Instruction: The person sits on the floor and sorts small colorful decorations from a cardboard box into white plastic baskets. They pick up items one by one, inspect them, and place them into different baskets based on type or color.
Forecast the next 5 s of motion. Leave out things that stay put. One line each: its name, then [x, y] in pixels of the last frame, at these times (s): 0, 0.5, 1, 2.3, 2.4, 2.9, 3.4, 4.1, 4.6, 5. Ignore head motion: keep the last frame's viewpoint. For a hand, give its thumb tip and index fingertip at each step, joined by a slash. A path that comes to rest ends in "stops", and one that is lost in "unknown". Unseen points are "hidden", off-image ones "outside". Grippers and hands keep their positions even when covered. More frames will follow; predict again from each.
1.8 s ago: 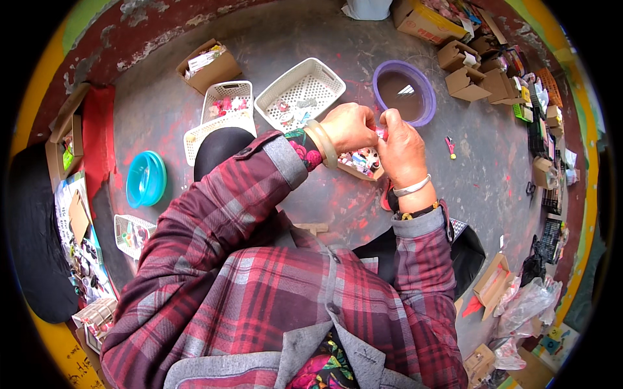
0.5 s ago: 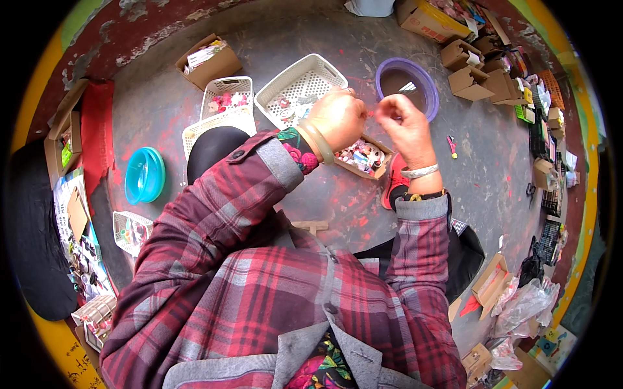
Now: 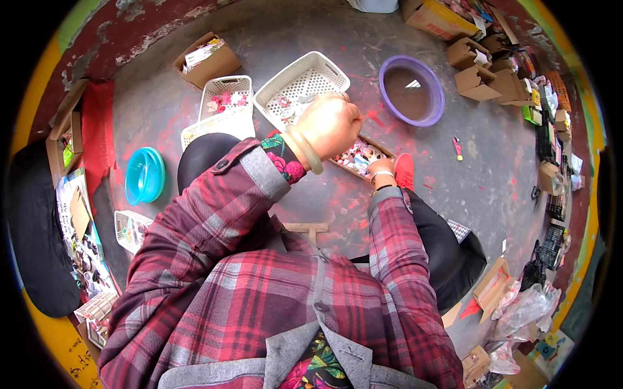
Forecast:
clear plastic packaging bag: [370, 122] [364, 122] [368, 128] [382, 144] [382, 144] [385, 149] [379, 131] [376, 122] [379, 133] [376, 144]
blue-green decorated hair clip: hidden hidden [397, 135] [389, 142] [389, 142] [388, 144] [382, 130] [376, 124] [379, 133] [381, 133]
red peel-off strip: [373, 116] [369, 117] [367, 120] [383, 135] [383, 135] [387, 135] [386, 102] [381, 95] [381, 110] [405, 114]
left hand: [356, 122]/[355, 119] [351, 119]/[348, 116] [357, 128]/[353, 126] [377, 142]/[374, 139] [377, 141]/[374, 139] [384, 142]/[382, 137] [377, 99]/[388, 110] [373, 100]/[382, 102] [382, 116]/[392, 120] [381, 127]/[386, 133]
right hand: [371, 166]/[374, 167] [365, 159]/[366, 157] [424, 142]/[421, 129] [400, 143]/[398, 133] [398, 144]/[396, 134] [387, 151]/[390, 136] [385, 140]/[380, 128] [380, 132]/[376, 132] [391, 121]/[390, 112] [385, 126]/[387, 123]

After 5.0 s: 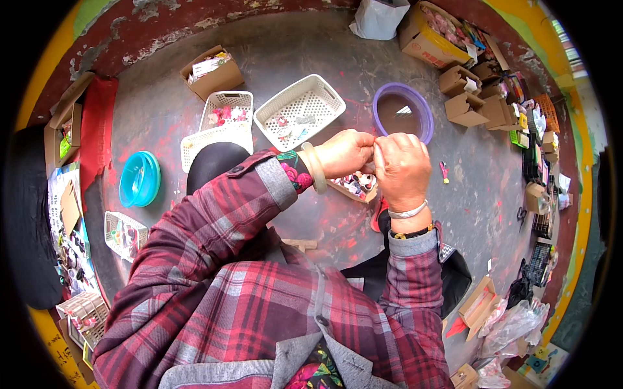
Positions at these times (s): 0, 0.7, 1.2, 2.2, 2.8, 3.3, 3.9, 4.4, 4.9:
clear plastic packaging bag: [371, 163] [382, 155] [386, 158] [387, 157] [382, 158] [383, 158] [393, 159] [395, 162] [393, 167]
blue-green decorated hair clip: [376, 153] [380, 153] [379, 156] [381, 155] [376, 155] [378, 156] [389, 159] [390, 160] [389, 166]
red peel-off strip: [398, 137] [432, 145] [472, 185] hidden hidden hidden hidden hidden hidden
left hand: [376, 148]/[380, 154] [378, 138]/[390, 144] [377, 141]/[388, 144] [379, 140]/[387, 144] [375, 140]/[385, 143] [376, 142]/[387, 146] [384, 143]/[395, 148] stops
right hand: [380, 147]/[382, 145] [452, 142]/[451, 139] [476, 195]/[475, 191] [488, 198]/[494, 202] [505, 198]/[495, 194] [523, 198]/[508, 173] [400, 159]/[401, 151] [408, 154]/[408, 149] [403, 158]/[402, 150]

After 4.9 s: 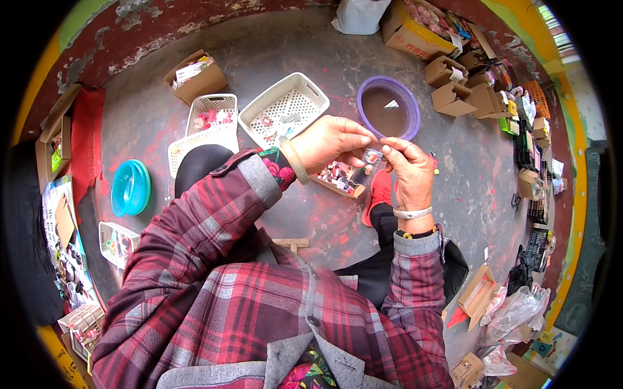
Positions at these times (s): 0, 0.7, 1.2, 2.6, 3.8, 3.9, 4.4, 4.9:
clear plastic packaging bag: [372, 159] [372, 159] [374, 151] [285, 118] [290, 119] [290, 119] [290, 119] hidden
blue-green decorated hair clip: [371, 159] [372, 158] [372, 148] [285, 119] [288, 106] stops
left hand: [366, 139]/[373, 142] [361, 129]/[372, 136] [366, 133]/[370, 138] [272, 108]/[277, 108] [329, 197]/[333, 192] [307, 211]/[310, 205] [303, 211]/[317, 202] [265, 112]/[259, 110]
right hand: [386, 150]/[384, 142] [390, 154]/[382, 147] [395, 142]/[391, 128] [393, 148]/[392, 151] [453, 139]/[431, 127] [446, 137]/[424, 127] [433, 133]/[416, 128] [421, 131]/[408, 128]

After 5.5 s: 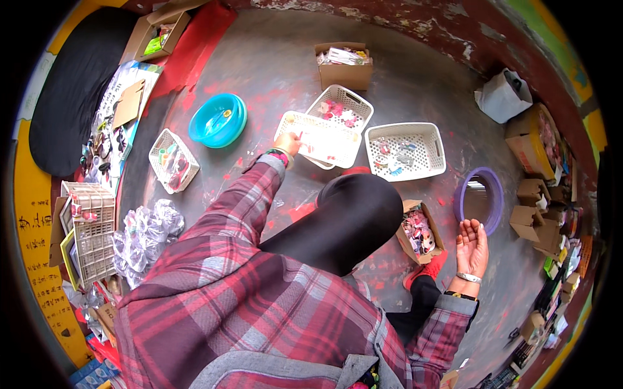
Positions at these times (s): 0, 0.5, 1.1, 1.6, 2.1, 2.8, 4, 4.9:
clear plastic bag with red strip: [311, 141] [311, 141] [312, 142] [324, 143] [379, 127] [481, 259] [466, 260] [481, 250]
left hand: [301, 143]/[299, 139] [319, 148]/[320, 140] [320, 150]/[320, 149] [323, 136]/[323, 135] [377, 111]/[380, 114] [478, 243]/[474, 251] [463, 254]/[460, 252] [469, 238]/[476, 238]
right hand: [482, 226]/[475, 221] [476, 222]/[468, 218] [471, 223]/[465, 220] [470, 225]/[464, 222] [471, 228]/[465, 224] [487, 253]/[485, 249] [461, 259]/[463, 254] [480, 246]/[473, 246]

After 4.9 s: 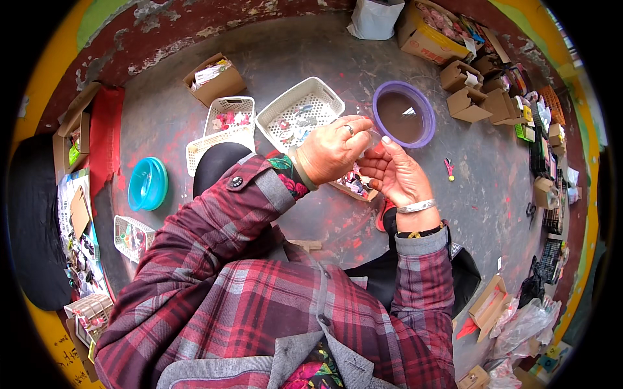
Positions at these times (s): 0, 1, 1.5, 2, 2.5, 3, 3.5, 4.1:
clear plastic bag with red strip: [375, 145] [373, 159] [369, 164] [368, 164] [366, 156] [358, 140] [349, 135] [344, 133]
left hand: [359, 143]/[364, 138] [359, 160]/[364, 152] [362, 161]/[369, 156] [360, 162]/[368, 158] [354, 153]/[359, 151] [350, 142]/[350, 136] [343, 133]/[342, 131] [337, 130]/[336, 127]
right hand: [382, 144]/[376, 148] [384, 163]/[383, 158] [376, 161]/[378, 158] [374, 161]/[376, 160] [364, 158]/[375, 158] [369, 142]/[373, 143] [347, 170]/[348, 163] [353, 164]/[353, 162]

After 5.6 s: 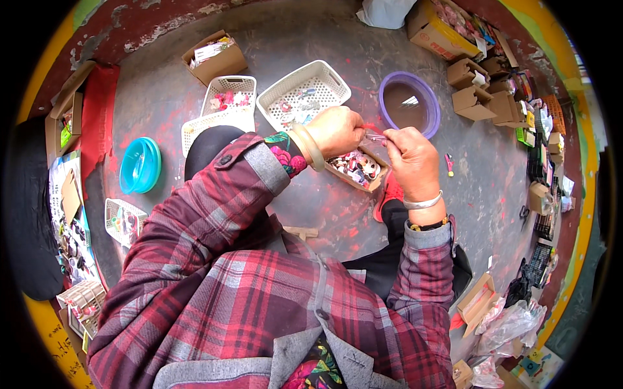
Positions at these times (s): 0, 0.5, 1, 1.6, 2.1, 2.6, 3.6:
left hand: [362, 131]/[359, 130] [362, 134]/[361, 132] [363, 135]/[362, 133] [365, 135]/[365, 132] [368, 132]/[368, 129] stops
right hand: [390, 141]/[389, 133] [382, 142]/[380, 134] [378, 146]/[376, 137] [377, 142]/[375, 135] [383, 141]/[378, 132] [393, 137]/[389, 130] [387, 140]/[385, 134]

